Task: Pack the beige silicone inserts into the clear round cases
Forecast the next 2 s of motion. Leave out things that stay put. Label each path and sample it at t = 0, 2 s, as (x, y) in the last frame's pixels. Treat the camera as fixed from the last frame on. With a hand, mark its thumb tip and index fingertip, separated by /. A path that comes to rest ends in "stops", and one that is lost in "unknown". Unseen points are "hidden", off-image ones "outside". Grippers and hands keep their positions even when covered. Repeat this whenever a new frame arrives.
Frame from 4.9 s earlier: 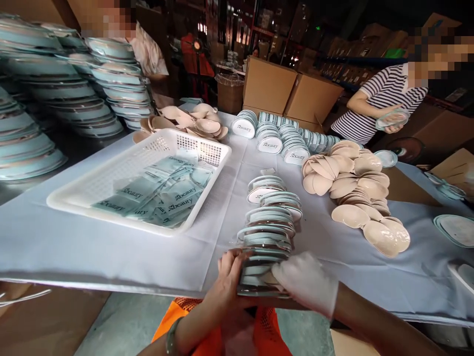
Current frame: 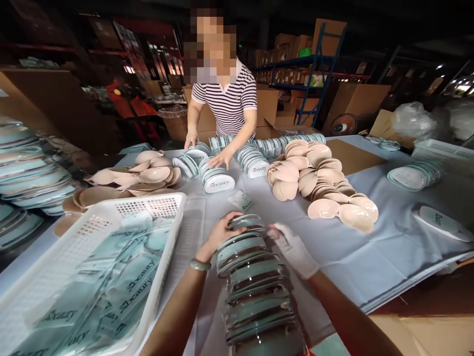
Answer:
left hand: (246, 228)/(246, 220) (252, 271)/(245, 245)
right hand: (262, 243)/(258, 243) (294, 294)/(285, 286)

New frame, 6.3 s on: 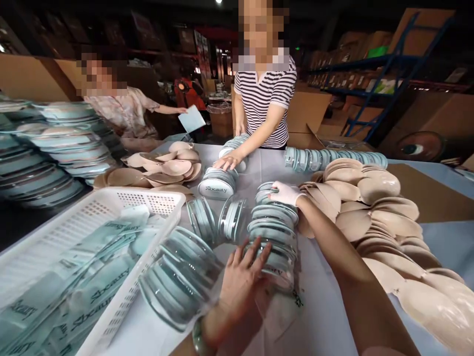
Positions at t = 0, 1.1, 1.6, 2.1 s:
row of clear round cases: (273, 232) outside stops
row of packed round cases with logo: (189, 262) (193, 249) (200, 222) hidden
left hand: (262, 271)/(270, 244) (187, 307)/(163, 273) (211, 267)/(176, 245) outside

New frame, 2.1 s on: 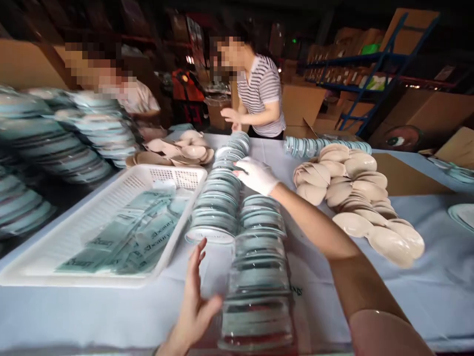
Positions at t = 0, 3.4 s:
row of clear round cases: (258, 267) (267, 251)
left hand: (232, 292)/(205, 253) (262, 204)/(265, 199)

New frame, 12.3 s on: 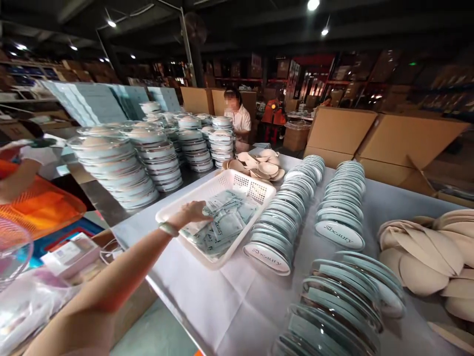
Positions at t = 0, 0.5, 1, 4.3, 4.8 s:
row of clear round cases: (337, 311) (337, 311) (337, 311) (337, 311) (325, 337)
pale blue printed sachet: (204, 215) (208, 211) outside hidden hidden
left hand: (210, 217)/(205, 211) (202, 208)/(207, 204) (335, 338)/(328, 314) outside outside

